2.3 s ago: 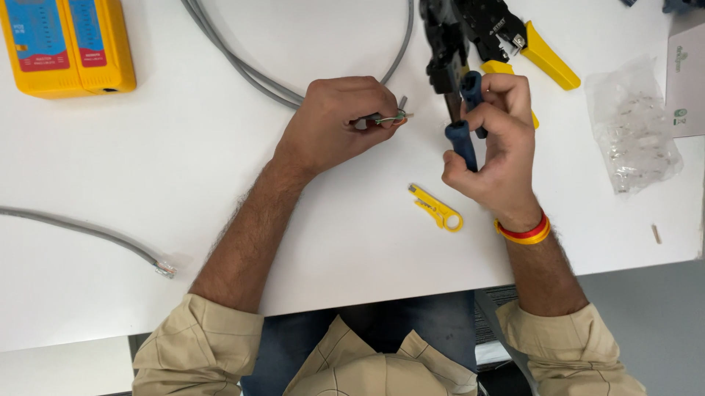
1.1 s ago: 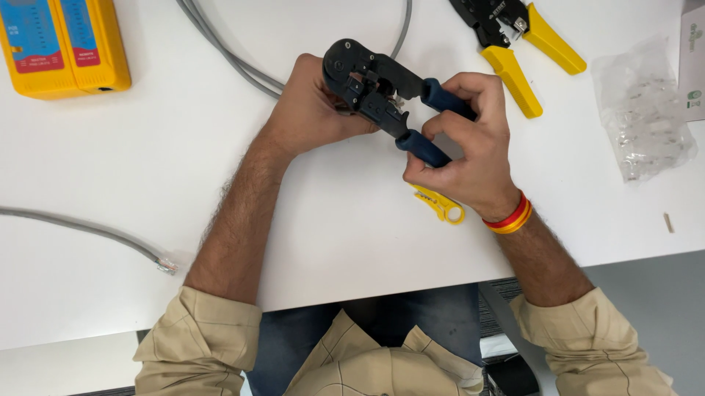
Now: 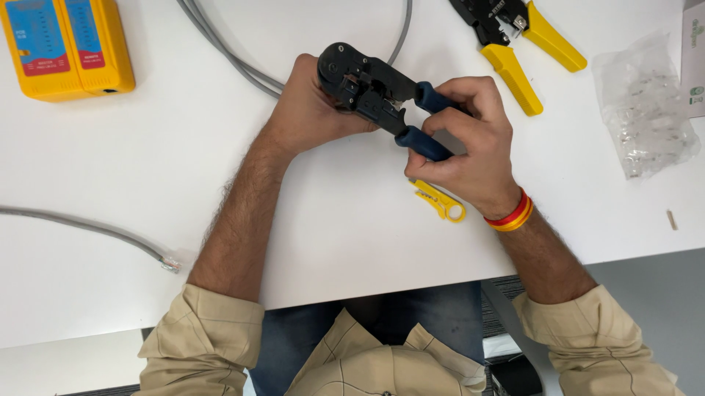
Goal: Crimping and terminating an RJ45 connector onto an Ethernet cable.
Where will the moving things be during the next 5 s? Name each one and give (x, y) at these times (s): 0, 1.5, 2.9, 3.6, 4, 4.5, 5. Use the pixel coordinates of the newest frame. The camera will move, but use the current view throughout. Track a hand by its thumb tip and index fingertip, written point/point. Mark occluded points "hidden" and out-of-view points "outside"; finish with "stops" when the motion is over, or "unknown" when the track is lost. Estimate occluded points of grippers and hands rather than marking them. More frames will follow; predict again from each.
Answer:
blue-handled crimping tool: (394, 106) (388, 123) (471, 77) (465, 67) (463, 66) stops
gray Ethernet cable with stripped end: (264, 84) (267, 86) (279, 89) (263, 103) (259, 101) (262, 94) (271, 97)
left hand: (385, 123)/(378, 100) (375, 111)/(401, 93) (376, 145)/(387, 148) (374, 91)/(411, 85) (382, 71)/(398, 99) (386, 109)/(405, 104) (391, 92)/(399, 114)
right hand: (416, 144)/(428, 133) (408, 149)/(426, 145) (450, 137)/(471, 121) (450, 128)/(465, 120) stops

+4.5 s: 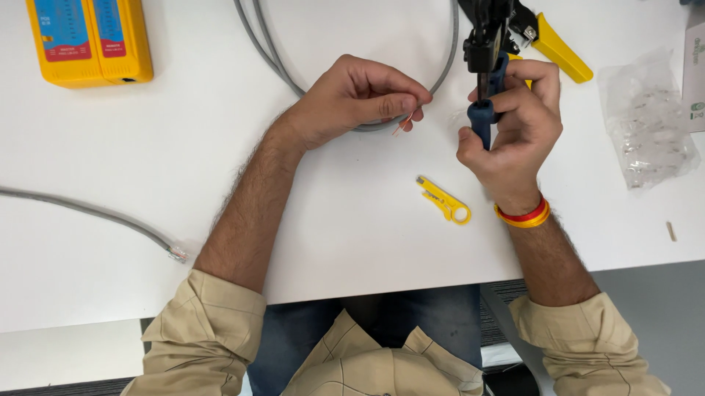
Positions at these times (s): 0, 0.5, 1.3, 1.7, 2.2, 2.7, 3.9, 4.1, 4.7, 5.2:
blue-handled crimping tool: (485, 64) (480, 66) (433, 79) (417, 84) (409, 83) (407, 81) (406, 89) (406, 89) (402, 94) (411, 89)
left hand: (410, 104)/(427, 101) (414, 88)/(419, 111) (400, 95)/(388, 88) (399, 98)/(383, 95) (405, 107)/(392, 102) (403, 106)/(392, 103) (407, 110)/(388, 110) (408, 109)/(389, 107) (398, 112)/(382, 117) (404, 100)/(398, 95)
right hand: (469, 124)/(484, 116) (465, 125)/(483, 117) (440, 142)/(455, 128) (420, 146)/(437, 136) (418, 149)/(432, 135) (420, 149)/(434, 137) (423, 142)/(437, 132) (422, 143)/(436, 133) (430, 132)/(444, 123) (429, 146)/(430, 139)

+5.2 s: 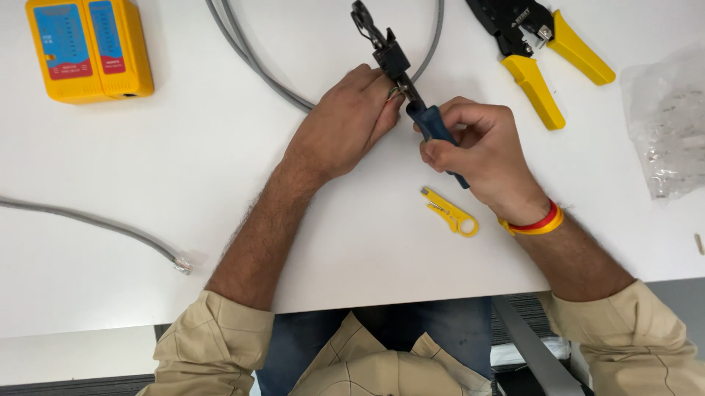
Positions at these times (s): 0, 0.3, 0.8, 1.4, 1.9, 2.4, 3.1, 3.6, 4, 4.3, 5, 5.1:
blue-handled crimping tool: (408, 90) (408, 86) (405, 88) (400, 87) (397, 87) (404, 88) (410, 96) (467, 66) outside outside outside outside
gray Ethernet cable with stripped end: (291, 96) (291, 96) (291, 94) (289, 94) (292, 94) (294, 92) (292, 93) (294, 92) (295, 91) (295, 90) (301, 85) (300, 85)
left hand: (400, 102)/(395, 96) (402, 100)/(398, 90) (401, 102)/(390, 100) (402, 105)/(384, 116) (400, 106)/(384, 115) (400, 113)/(387, 115) (407, 106)/(397, 96) (408, 100)/(395, 98) (410, 106)/(392, 110) (411, 104)/(393, 108) (419, 98)/(397, 105) (419, 99)/(398, 105)
right hand: (426, 150)/(427, 143) (431, 145)/(428, 141) (422, 153)/(435, 138) (422, 145)/(433, 133) (423, 132)/(438, 118) (417, 130)/(437, 79) (426, 156)/(413, 137) (459, 131)/(482, 92) (599, 15)/outside (596, 17)/(624, 2) (527, 95)/(556, 73) (531, 92)/(563, 72)

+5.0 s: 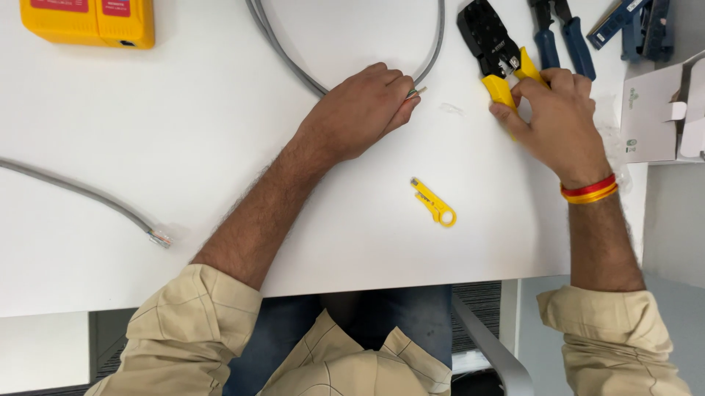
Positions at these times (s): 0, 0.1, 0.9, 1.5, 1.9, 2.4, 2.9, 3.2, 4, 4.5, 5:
yellow-handled crimping tool: (507, 66) (509, 67) (448, 84) (417, 78) (419, 79) (426, 83) (475, 70) (441, 80) (387, 108) (371, 106) (378, 102)
gray Ethernet cable with stripped end: (307, 79) (307, 79) (312, 79) (317, 76) (314, 76) (317, 76) (316, 79) (311, 81) (330, 83) (332, 81) (335, 78)
left hand: (416, 103)/(394, 109) (417, 103)/(395, 109) (422, 104)/(406, 101) (414, 113)/(412, 106) (411, 114)/(410, 111) (410, 115)/(405, 113) (422, 105)/(409, 101) (411, 99)/(400, 97) (421, 88)/(407, 99) (426, 89)/(413, 105) (429, 84)/(414, 103)
right hand: (494, 114)/(514, 100) (496, 113)/(518, 100) (442, 134)/(457, 123) (423, 127)/(439, 124) (424, 129)/(467, 114) (428, 126)/(469, 115) (463, 115)/(473, 94) (471, 125)/(455, 101) (471, 104)/(450, 112) (454, 110)/(436, 105) (452, 108)/(439, 91)

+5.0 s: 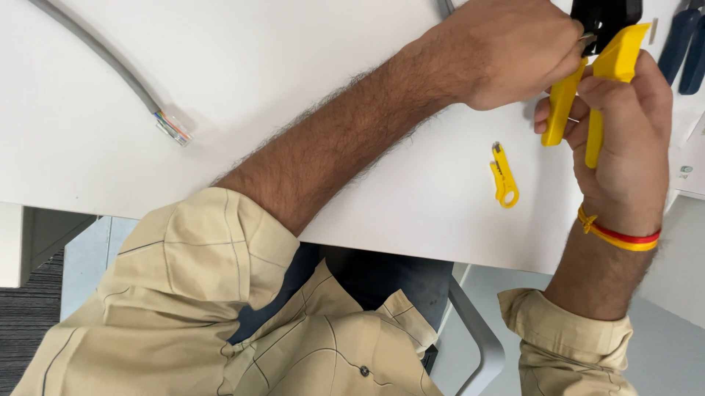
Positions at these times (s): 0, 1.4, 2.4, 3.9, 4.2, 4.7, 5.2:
yellow-handled crimping tool: (597, 46) (610, 47) (571, 67) (493, 95) (496, 95) (494, 99) (480, 106)
gray Ethernet cable with stripped end: (445, 8) (587, 41) outside outside outside outside outside
left hand: (573, 54)/(531, 73) (567, 49)/(539, 60) (540, 63)/(531, 61) (472, 113)/(476, 96) (471, 116)/(473, 98) (458, 129)/(465, 103) (455, 129)/(462, 107)
right hand: (596, 92)/(580, 67) (607, 91)/(591, 80) (550, 110)/(617, 92) (480, 137)/(555, 120) (483, 131)/(555, 123) (493, 113)/(555, 130) (500, 124)/(547, 137)

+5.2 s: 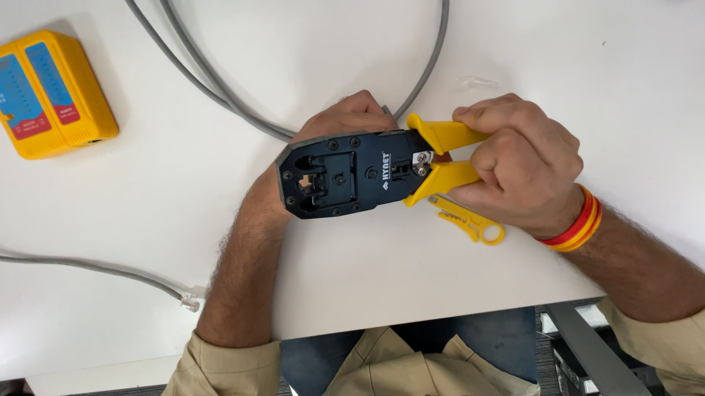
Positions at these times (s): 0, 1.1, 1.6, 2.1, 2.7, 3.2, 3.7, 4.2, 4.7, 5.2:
yellow-handled crimping tool: (397, 166) (528, 91) (521, 72) (457, 97) (449, 74) (423, 123) (406, 140) (404, 147) stops
gray Ethernet cable with stripped end: (260, 123) (272, 132) (270, 134) (259, 133) (256, 134) (270, 124) (262, 118) stops
left hand: (396, 186)/(396, 159) (427, 161)/(442, 162) (415, 142)/(426, 139) (424, 144)/(366, 137) (406, 144)/(383, 138) (392, 154)/(399, 154) (375, 165)/(387, 95) (379, 172)/(387, 100) (385, 173)/(391, 109) (389, 176)/(398, 113)
right hand: (449, 158)/(496, 169) (526, 149)/(507, 76) (529, 105)/(494, 53) (480, 121)/(475, 110) (456, 166)/(476, 51) (457, 158)/(470, 66) (453, 153)/(461, 92) (453, 157)/(453, 92) (449, 154)/(460, 101) (449, 150)/(458, 104)

